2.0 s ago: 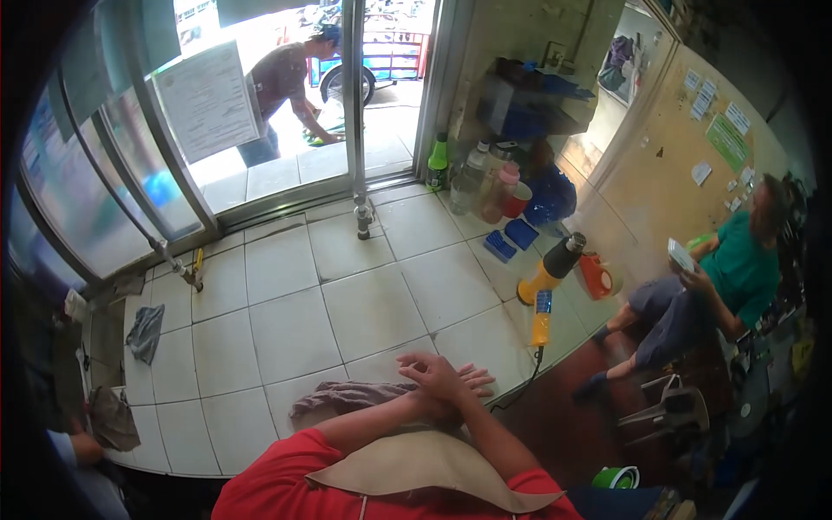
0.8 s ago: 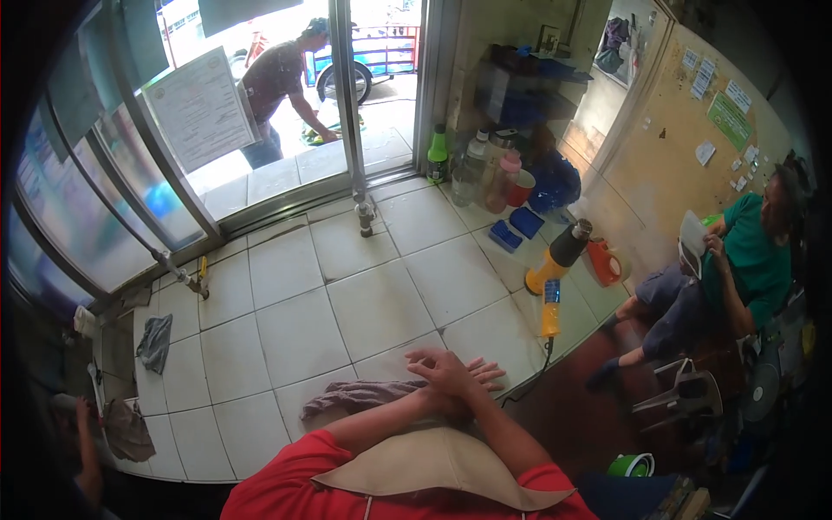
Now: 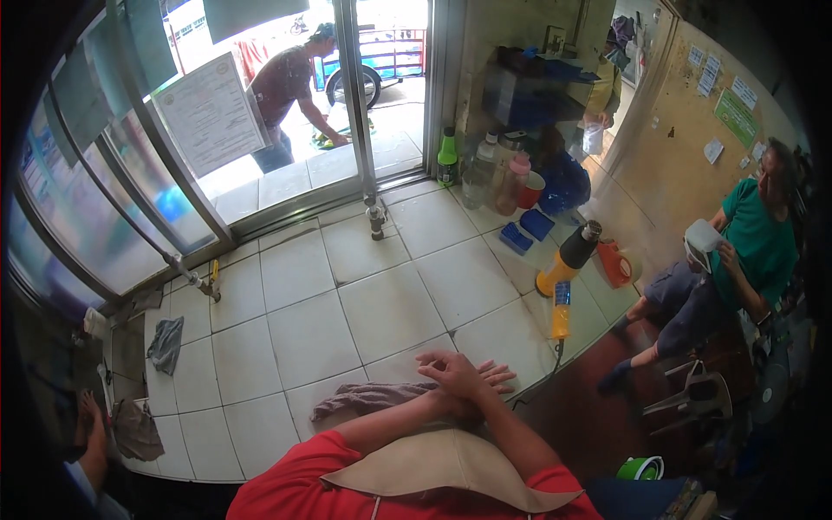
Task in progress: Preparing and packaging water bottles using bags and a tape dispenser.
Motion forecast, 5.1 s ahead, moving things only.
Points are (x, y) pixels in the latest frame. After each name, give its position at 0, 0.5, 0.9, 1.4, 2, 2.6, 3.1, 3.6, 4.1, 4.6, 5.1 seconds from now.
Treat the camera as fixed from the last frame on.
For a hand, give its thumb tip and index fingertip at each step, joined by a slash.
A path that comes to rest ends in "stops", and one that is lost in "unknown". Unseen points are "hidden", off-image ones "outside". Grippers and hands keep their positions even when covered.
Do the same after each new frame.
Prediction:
right hand: (423, 371)/(420, 361) (424, 371)/(420, 361) (424, 371)/(421, 360) (423, 372)/(421, 359) (400, 151)/(417, 103) (383, 61)/(406, 34) (419, 136)/(433, 118) (417, 302)/(416, 278) (469, 377)/(466, 359) (566, 336)/(584, 320) (568, 304)/(567, 287)

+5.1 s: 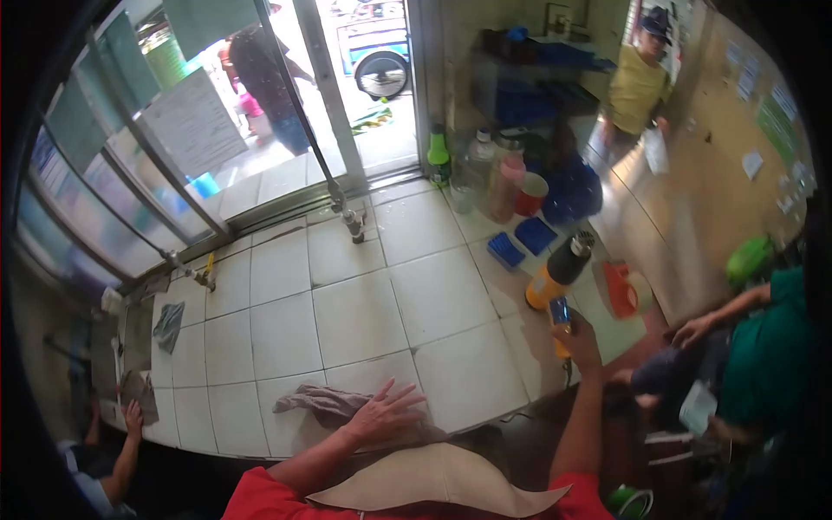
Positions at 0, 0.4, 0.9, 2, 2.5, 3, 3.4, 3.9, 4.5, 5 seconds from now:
yellow and black heat gun: (554, 279) (551, 268) (553, 263) stops
left hand: (412, 428)/(422, 413) (440, 355)/(434, 320) (387, 61)/(359, 27) (429, 206)/(411, 190) (435, 151)/(406, 123) (462, 246)/(456, 229) (526, 399)/(542, 377) (487, 375)/(495, 360) (446, 379)/(445, 368) (450, 379)/(447, 368)
right hand: (556, 333)/(559, 313) (563, 320)/(557, 299) (577, 291)/(557, 286) (578, 298)/(565, 288) (578, 293)/(565, 292) (585, 301)/(571, 291) (649, 339)/(649, 310) (552, 449)/(548, 445) (595, 389)/(601, 383) (632, 339)/(650, 326)

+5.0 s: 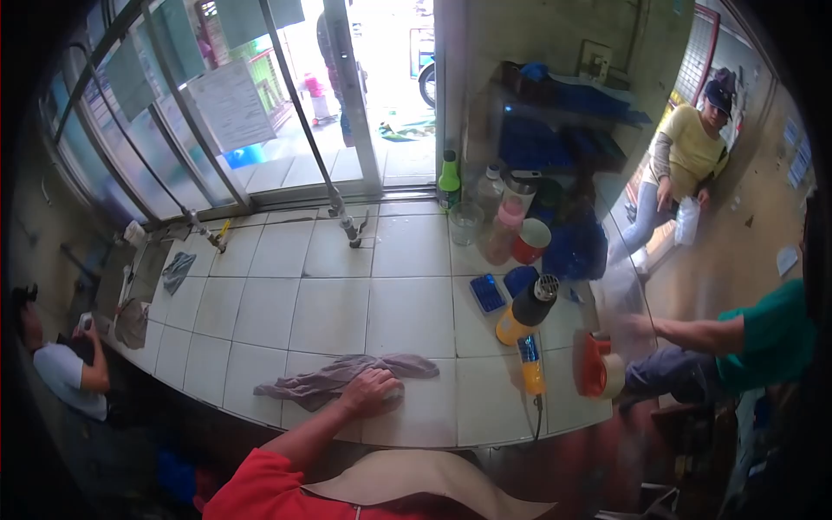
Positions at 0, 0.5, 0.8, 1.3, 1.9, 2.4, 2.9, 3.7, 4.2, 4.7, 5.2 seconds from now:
left hand: (399, 396)/(398, 386) (398, 398)/(398, 387) (399, 399)/(398, 387) (402, 395)/(401, 385) (392, 155)/(391, 149) (410, 316)/(412, 299) (390, 344)/(389, 331) (334, 284)/(311, 257) (209, 218)/(197, 193) (206, 200)/(198, 185) (244, 229)/(246, 211)
right hand: (574, 427)/(597, 421) (548, 399)/(572, 388) (555, 402)/(577, 392) (552, 410)/(572, 406) (592, 439)/(607, 441) (603, 408)/(614, 416) (574, 453)/(579, 461) (427, 419)/(423, 402) (411, 407)/(407, 390) stops

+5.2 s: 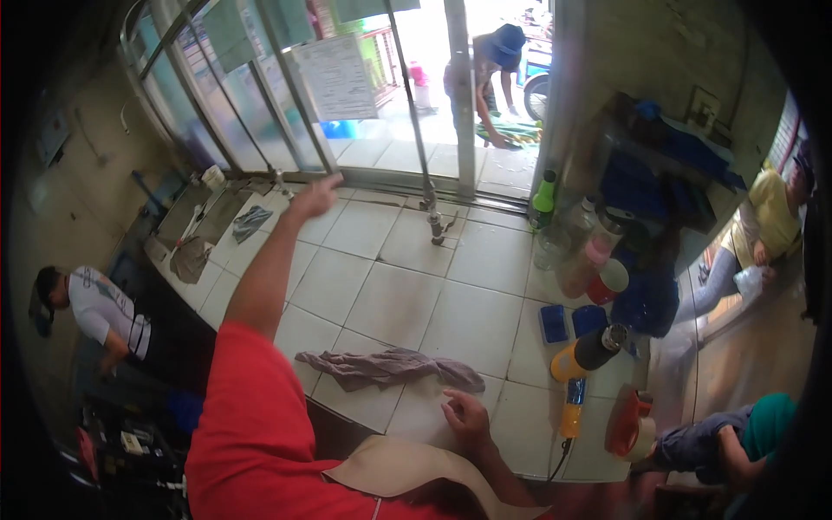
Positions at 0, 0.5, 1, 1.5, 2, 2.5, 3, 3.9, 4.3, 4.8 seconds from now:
mauve-gray cloth rag: (386, 368) (386, 368) (386, 368) (354, 359) stops
left hand: (343, 198)/(349, 181) (407, 365)/(407, 336) (413, 361)/(409, 337) (418, 363)/(417, 343) (418, 366)/(417, 347) unknown
right hand: (451, 410)/(453, 395) (448, 411)/(449, 397) (457, 407)/(459, 394) (464, 368)/(474, 355) (465, 369)/(476, 357) (466, 370)/(476, 359) (467, 371)/(474, 361) (467, 369)/(473, 359) (464, 369)/(472, 360) (415, 383)/(418, 356)

